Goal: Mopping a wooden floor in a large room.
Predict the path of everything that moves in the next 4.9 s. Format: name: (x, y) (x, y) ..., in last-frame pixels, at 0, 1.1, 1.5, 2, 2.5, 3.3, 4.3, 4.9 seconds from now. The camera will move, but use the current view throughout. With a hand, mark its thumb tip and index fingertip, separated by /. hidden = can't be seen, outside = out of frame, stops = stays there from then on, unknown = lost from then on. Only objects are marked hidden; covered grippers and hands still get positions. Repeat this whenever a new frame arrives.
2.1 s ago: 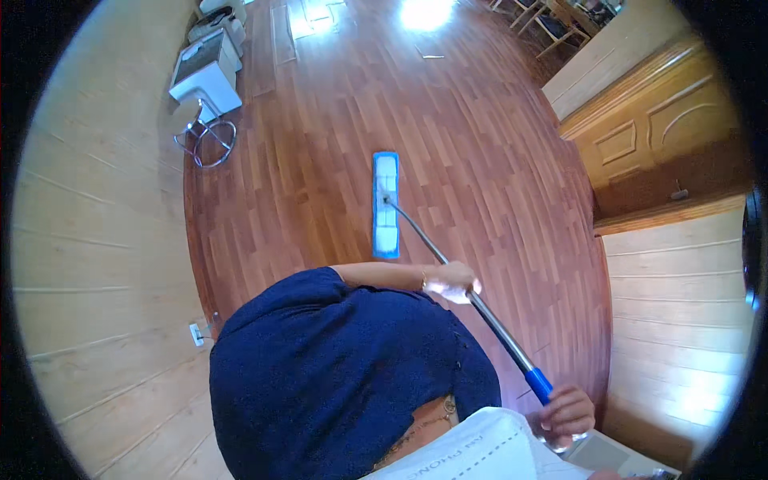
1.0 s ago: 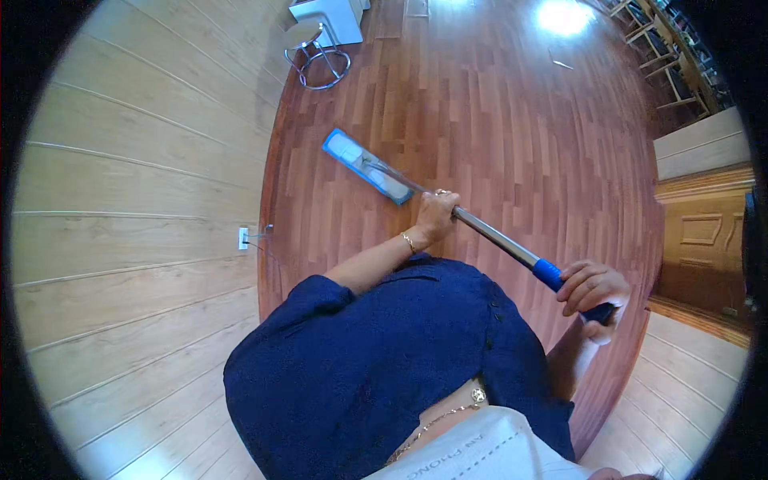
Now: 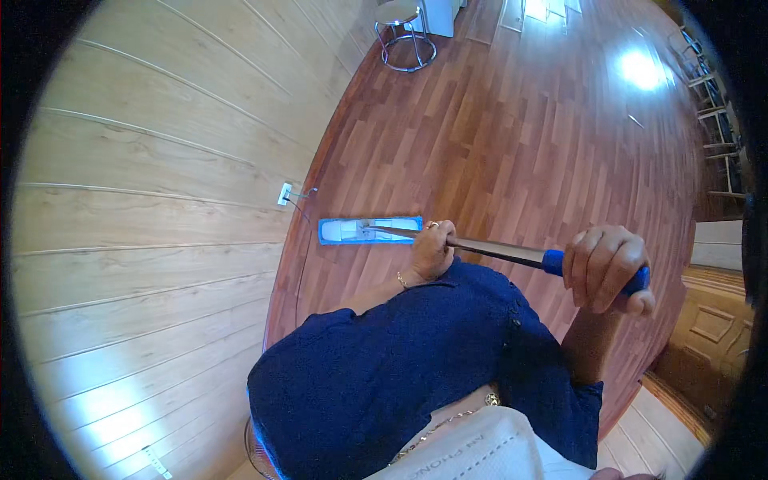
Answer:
blue flat mop with metal handle: (458, 242) (499, 179) (513, 276) (405, 396) (339, 395) (460, 281) (434, 124) (450, 90)
left hand: (448, 243)/(450, 236) (496, 185)/(499, 185) (502, 274)/(503, 278) (393, 376)/(397, 377) (318, 369)/(322, 372) (432, 302)/(441, 297) (438, 161)/(439, 157) (463, 123)/(460, 117)
right hand: (639, 315)/(605, 308) (509, 291)/(513, 295) (438, 412)/(443, 407) (245, 447)/(267, 453) (207, 400)/(205, 414) (265, 371)/(303, 382) (414, 192)/(430, 181) (424, 122)/(429, 121)

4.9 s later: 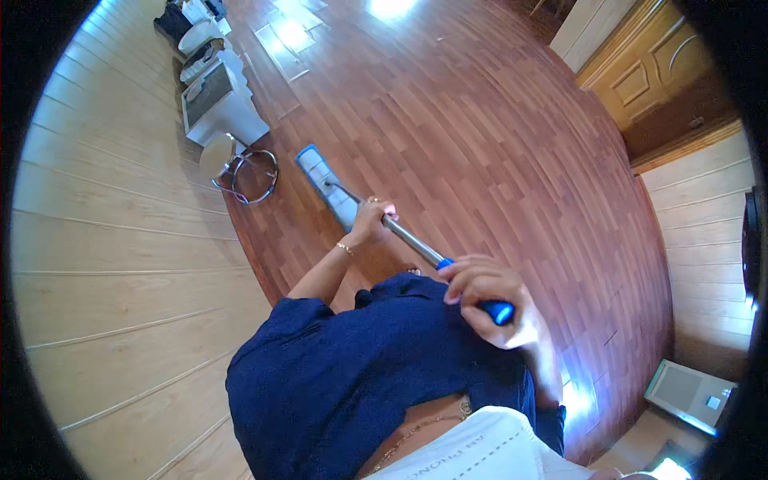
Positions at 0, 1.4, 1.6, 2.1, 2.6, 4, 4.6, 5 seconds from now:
blue flat mop with metal handle: (386, 221) (387, 242) (383, 221) (418, 227) (484, 209) (555, 355) (603, 329) (614, 277)
left hand: (396, 219)/(390, 217) (402, 339)/(405, 344) (390, 317)/(389, 317) (389, 320)/(377, 316) (445, 251)/(436, 244) (566, 338)/(576, 347) (610, 336)/(621, 348) (625, 320)/(643, 326)
right hand: (466, 310)/(470, 307) (363, 247)/(371, 237) (364, 231)/(372, 223) (395, 225)/(399, 219) (445, 200)/(455, 203) (527, 337)/(523, 347) (571, 313)/(572, 323) (571, 263)/(576, 273)

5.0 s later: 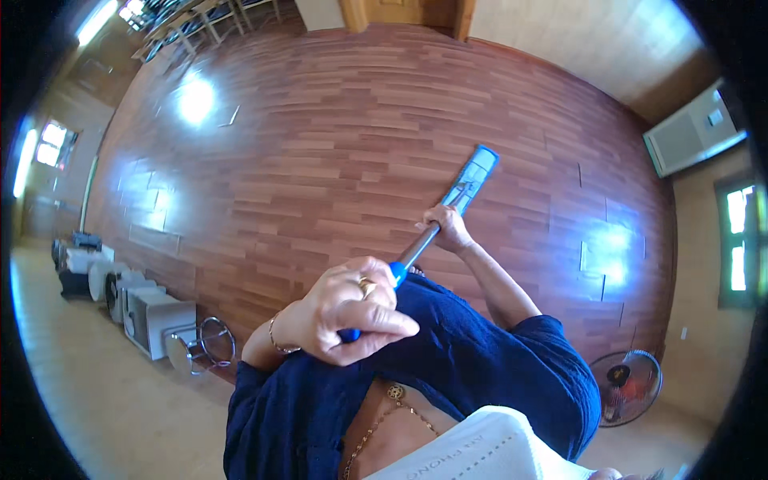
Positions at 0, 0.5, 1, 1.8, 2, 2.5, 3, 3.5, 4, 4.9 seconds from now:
blue flat mop with metal handle: (434, 227) (338, 278) (332, 265) (478, 195) (485, 212) (450, 230) (362, 224) (296, 268) (273, 274) (304, 246)
left hand: (397, 335)/(414, 334) (399, 452)/(386, 432) (358, 420)/(335, 407) (435, 233)/(438, 227) (432, 232)/(432, 229) (367, 232)/(370, 228) (338, 346)/(319, 336) (365, 364)/(333, 363) (325, 360)/(289, 359) (302, 363)/(284, 352)
right hand: (416, 230)/(432, 230) (334, 291)/(340, 278) (327, 274)/(337, 263) (465, 198)/(475, 200) (471, 216)/(481, 218) (435, 236)/(450, 239) (360, 236)/(378, 228) (307, 283)/(311, 271) (289, 281)/(294, 270) (324, 243)/(322, 235)

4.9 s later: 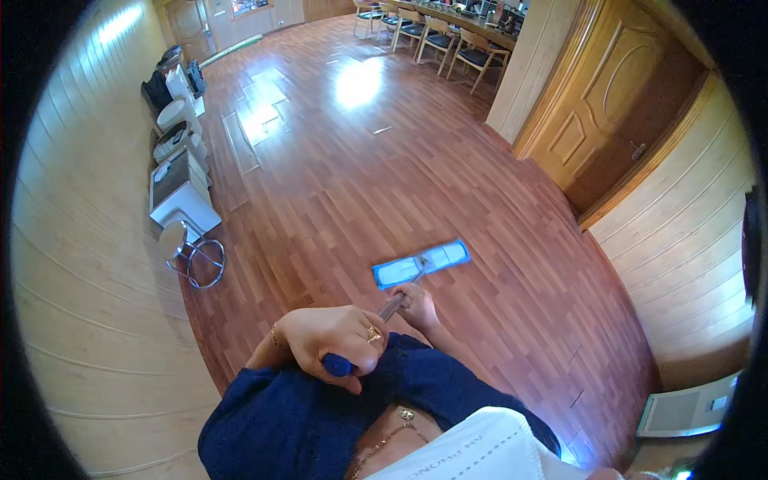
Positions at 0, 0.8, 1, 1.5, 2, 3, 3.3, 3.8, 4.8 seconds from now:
blue flat mop with metal handle: (398, 299) (446, 299) (417, 281) (376, 251) (367, 255) (377, 199) (367, 175) (373, 146) (499, 207)
left hand: (362, 389)/(353, 369) (440, 361)/(435, 351) (438, 353)/(453, 325) (409, 295)/(418, 279) (393, 286)/(390, 279) (394, 231)/(388, 228) (370, 198)/(365, 197) (372, 169)/(369, 167) (483, 242)/(487, 239)
right hand: (392, 301)/(396, 294) (435, 292)/(445, 293) (408, 280)/(415, 276) (424, 255)/(416, 239) (432, 325)/(419, 308) (450, 210)/(450, 211) (405, 178)/(408, 177) (401, 138)/(403, 141) (495, 200)/(496, 211)

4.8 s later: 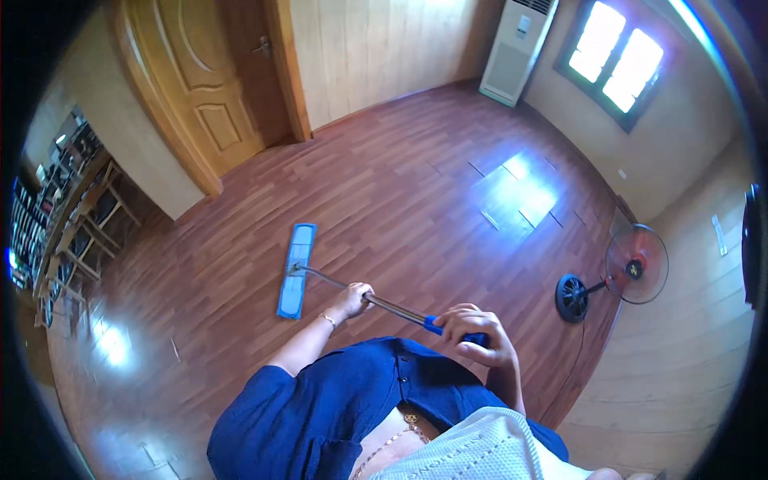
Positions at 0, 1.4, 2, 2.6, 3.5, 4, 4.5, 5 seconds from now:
blue flat mop with metal handle: (367, 296) (338, 434) outside outside (488, 475) (472, 468) (512, 375) (558, 326)
left hand: (374, 302)/(371, 296) (335, 399)/(338, 408) (362, 467)/(363, 476) (413, 467)/(415, 473) outside outside (564, 469)/(556, 467) (586, 359)/(580, 356)
right hand: (456, 352)/(454, 343) (446, 448)/(442, 443) outside (537, 466)/(525, 477) (501, 477)/(487, 477) (445, 456)/(442, 456) (473, 383)/(477, 375) (525, 331)/(530, 331)

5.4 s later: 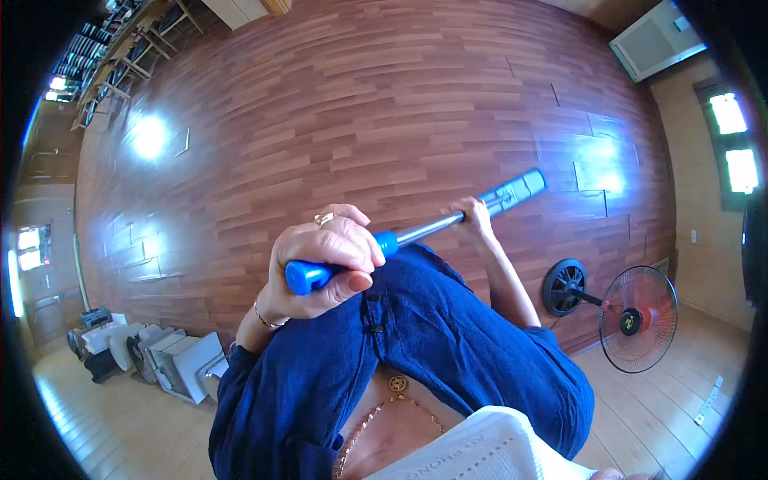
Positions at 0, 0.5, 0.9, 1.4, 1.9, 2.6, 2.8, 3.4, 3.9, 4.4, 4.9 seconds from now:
blue flat mop with metal handle: (460, 216) (327, 190) (244, 213) (326, 130) (447, 125) (472, 70) (421, 54) (262, 148) (249, 173) (329, 69) (429, 42)
left hand: (375, 290)/(364, 273) (254, 346)/(232, 332) (181, 382)/(160, 346) (214, 194)/(216, 187) (356, 121)/(362, 110) (426, 57)/(423, 44) (384, 50)/(372, 38) (232, 207)/(128, 186) (233, 279)/(157, 290) (302, 93)/(280, 96) (407, 63)/(400, 55)
right hand: (444, 214)/(458, 217) (341, 199)/(343, 192) (276, 227)/(275, 219) (345, 151)/(348, 146) (442, 142)/(457, 148) (467, 98)/(476, 97) (431, 89)/(431, 84) (306, 188)/(302, 185) (289, 206)/(288, 201) (342, 96)/(338, 94) (429, 62)/(429, 63)

